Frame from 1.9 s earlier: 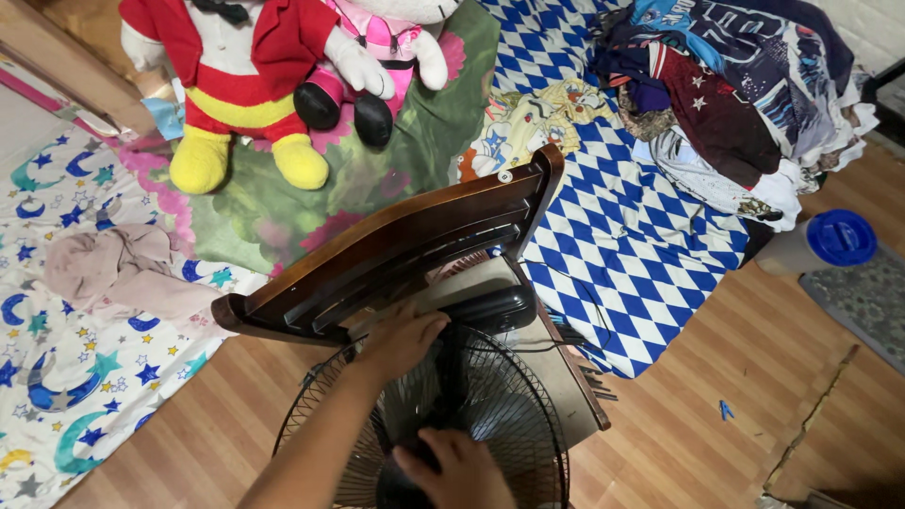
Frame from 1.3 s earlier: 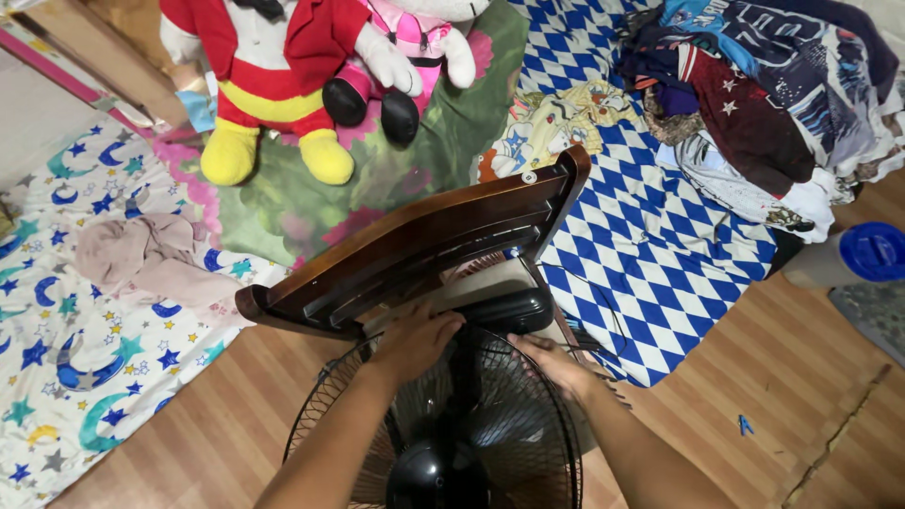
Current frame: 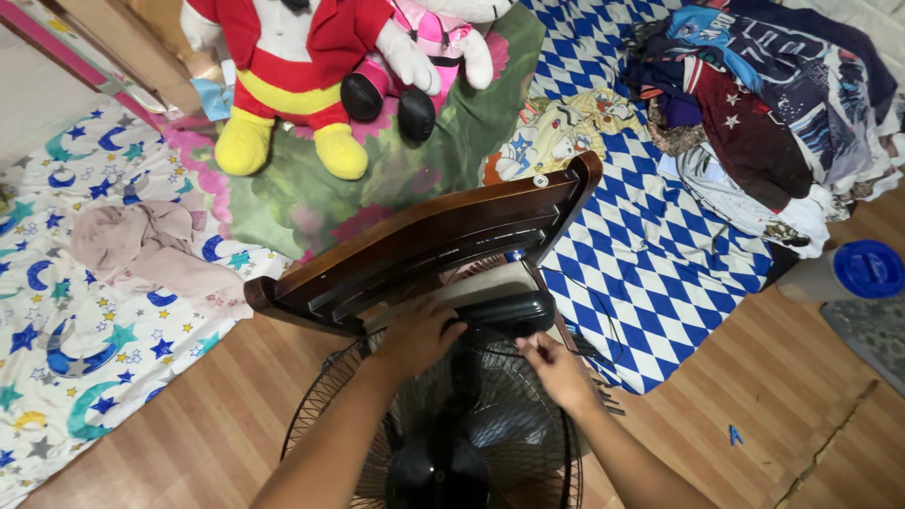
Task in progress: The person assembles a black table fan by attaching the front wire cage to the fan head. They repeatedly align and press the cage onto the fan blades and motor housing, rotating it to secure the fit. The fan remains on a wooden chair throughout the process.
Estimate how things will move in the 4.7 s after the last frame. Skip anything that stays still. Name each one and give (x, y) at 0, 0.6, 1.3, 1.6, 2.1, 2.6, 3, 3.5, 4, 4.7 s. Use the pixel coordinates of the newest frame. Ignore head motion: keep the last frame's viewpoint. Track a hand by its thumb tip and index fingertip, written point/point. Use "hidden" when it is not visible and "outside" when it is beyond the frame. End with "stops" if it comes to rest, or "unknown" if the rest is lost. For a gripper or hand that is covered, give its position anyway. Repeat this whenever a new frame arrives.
left hand: (463, 328)/(454, 316) (467, 375)/(462, 316) (463, 380)/(456, 318) (460, 379)/(454, 318) (459, 385)/(452, 324) (460, 378)/(445, 294) (457, 380)/(444, 303) (457, 377)/(442, 301) (460, 376)/(447, 297) (467, 371)/(457, 286)
right hand: (520, 344)/(530, 358) (582, 434)/(562, 422) (575, 431)/(567, 421) (574, 435)/(575, 428) (555, 388)/(552, 383) (563, 398)/(551, 387) (576, 444)/(565, 431) (588, 460)/(566, 460) (583, 502)/(569, 490) outside

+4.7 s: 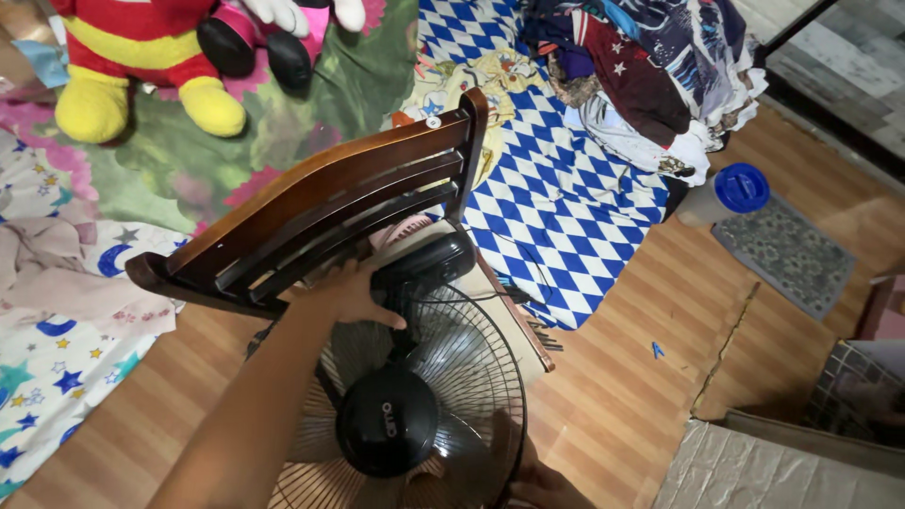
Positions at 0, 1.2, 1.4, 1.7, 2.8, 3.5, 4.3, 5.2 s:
left hand: (401, 330)/(382, 251) (396, 328)/(377, 259) (401, 305)/(378, 252) (249, 411)/(180, 396) (287, 492)/(245, 492) (253, 492)/(212, 489) (266, 488)/(208, 490) (208, 418)/(219, 420)
right hand: (514, 487)/(502, 470) (526, 472)/(525, 463) (520, 471)/(521, 464) (525, 472)/(529, 467) (430, 277)/(430, 286) (422, 283)/(413, 289) (362, 273)/(379, 288) (311, 301)/(340, 294)

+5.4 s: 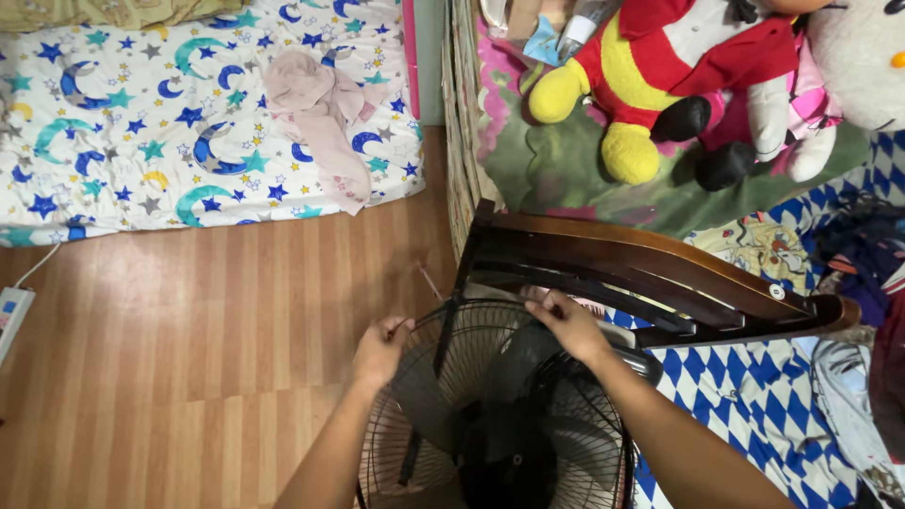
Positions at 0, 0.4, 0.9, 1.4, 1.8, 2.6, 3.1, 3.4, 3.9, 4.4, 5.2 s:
left hand: (408, 324)/(408, 324) (417, 325)/(414, 321) (412, 323)/(417, 317) (415, 323)/(418, 318) (426, 322)/(421, 318) (413, 316)/(409, 308) (409, 319)/(415, 314) (409, 326)/(414, 322) (446, 370)/(415, 337) (408, 356)/(394, 338) (343, 421)/(357, 411)
right hand: (530, 307)/(546, 316) (536, 308)/(548, 314) (508, 352)/(524, 315) (499, 474)/(487, 412) (487, 487)/(468, 449) (528, 306)/(534, 301) (525, 301)/(529, 305) (532, 306)/(536, 307) (548, 316)/(541, 306) (546, 317)/(549, 313) (545, 317)/(549, 313)

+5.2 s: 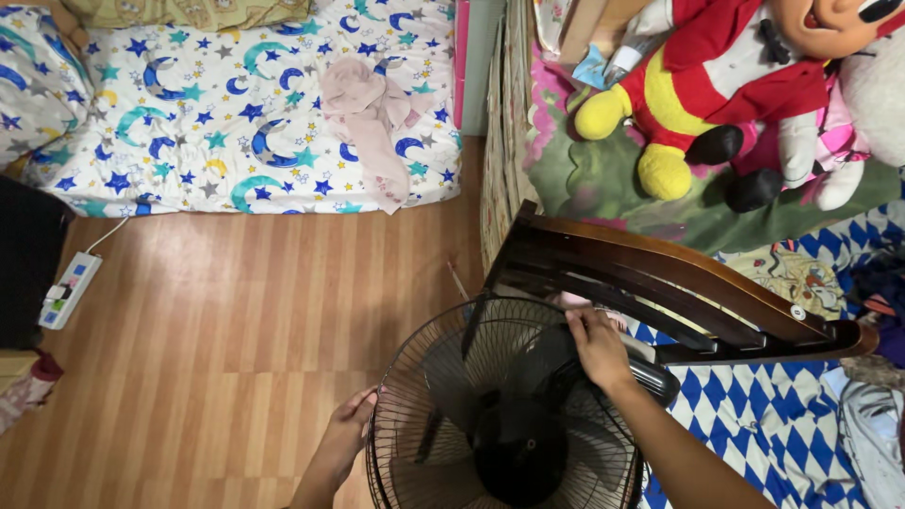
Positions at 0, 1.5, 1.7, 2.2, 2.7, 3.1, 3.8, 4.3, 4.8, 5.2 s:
left hand: (373, 396)/(385, 390) (378, 484)/(382, 463) (383, 501)/(387, 484) (384, 503)/(396, 484) (385, 498)/(384, 496) (384, 495)/(383, 485) (379, 488)/(387, 481) (372, 476)/(367, 474) (372, 476)/(364, 471) (378, 477)/(373, 471)
right hand: (571, 317)/(575, 314) (574, 314)/(577, 312) (574, 313)/(576, 314) (572, 319)/(578, 317) (573, 316)/(579, 314) (579, 314)/(584, 315) (577, 317)/(580, 314) (573, 310)/(582, 312) (391, 313)/(401, 308) (392, 341)/(408, 337)

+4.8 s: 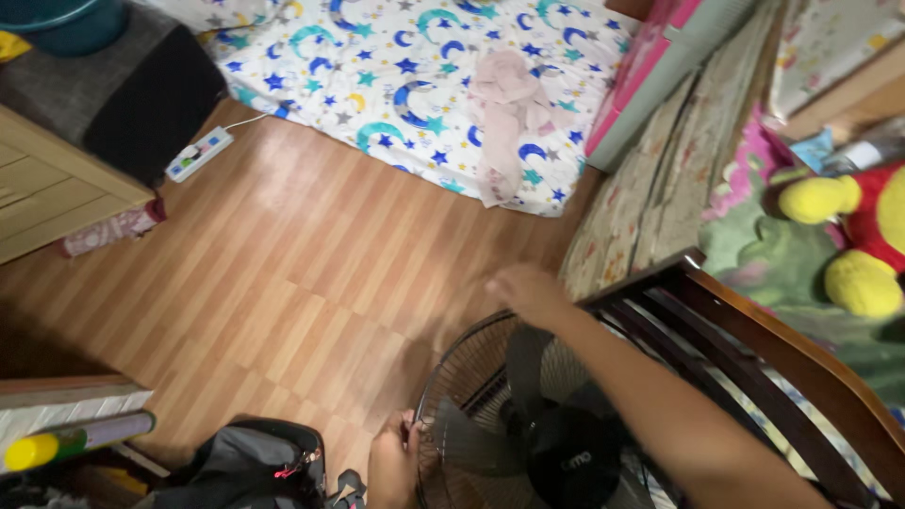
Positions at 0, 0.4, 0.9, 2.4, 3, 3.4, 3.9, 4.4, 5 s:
black front wire fan cage: (568, 452) (568, 448) (570, 448) (562, 433) (562, 434) (571, 438) (567, 448) (572, 449) (571, 433)
left hand: (416, 423)/(410, 415) (420, 426)/(417, 419) (424, 427)/(422, 425) (467, 326)/(472, 336) (497, 307)/(488, 309) (501, 306)/(499, 300) (494, 321)/(492, 316) (519, 318)/(516, 301) (549, 340)/(533, 308)
right hand: (495, 286)/(501, 287) (478, 313)/(490, 317) (472, 313)/(486, 315) (536, 385)/(565, 317) (565, 432)/(559, 394) (655, 340)/(658, 334) (642, 352)/(643, 352) (647, 342)/(649, 332) (643, 331)/(641, 326)

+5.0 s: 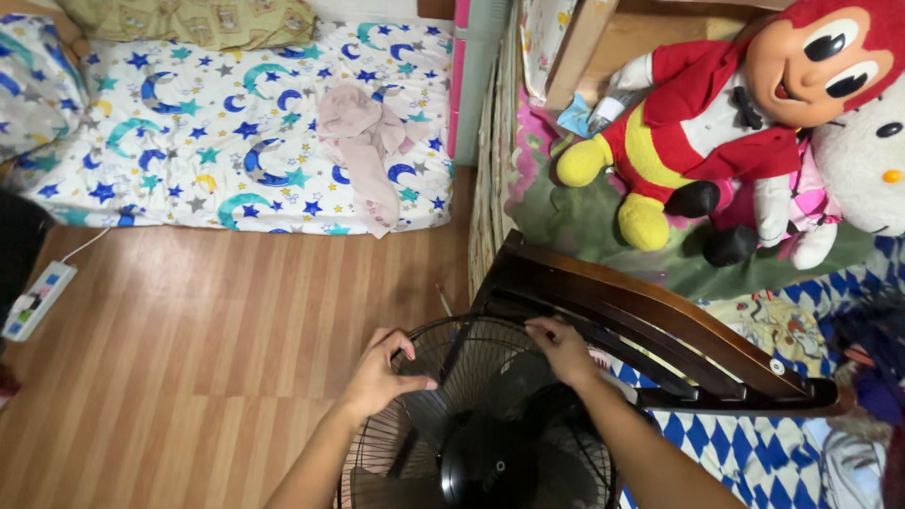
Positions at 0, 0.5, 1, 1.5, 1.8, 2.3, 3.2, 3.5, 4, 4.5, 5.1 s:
left hand: (432, 383)/(407, 357) (434, 376)/(408, 349) (436, 369)/(411, 326) (415, 321)/(404, 333) (415, 331)/(413, 339) (413, 330)/(412, 332) (417, 352)/(399, 334) (423, 364)/(389, 336) (420, 370)/(384, 331) (389, 339)/(391, 333) (392, 332)/(393, 329)
right hand: (529, 328)/(528, 322) (533, 326)/(527, 327) (540, 331)/(532, 331) (537, 333)/(530, 333) (536, 335)/(528, 337) (536, 334)/(534, 336) (547, 336)/(540, 335) (552, 338)/(549, 339) (543, 337)/(545, 337) (549, 338)/(546, 335) (552, 332)/(552, 328)

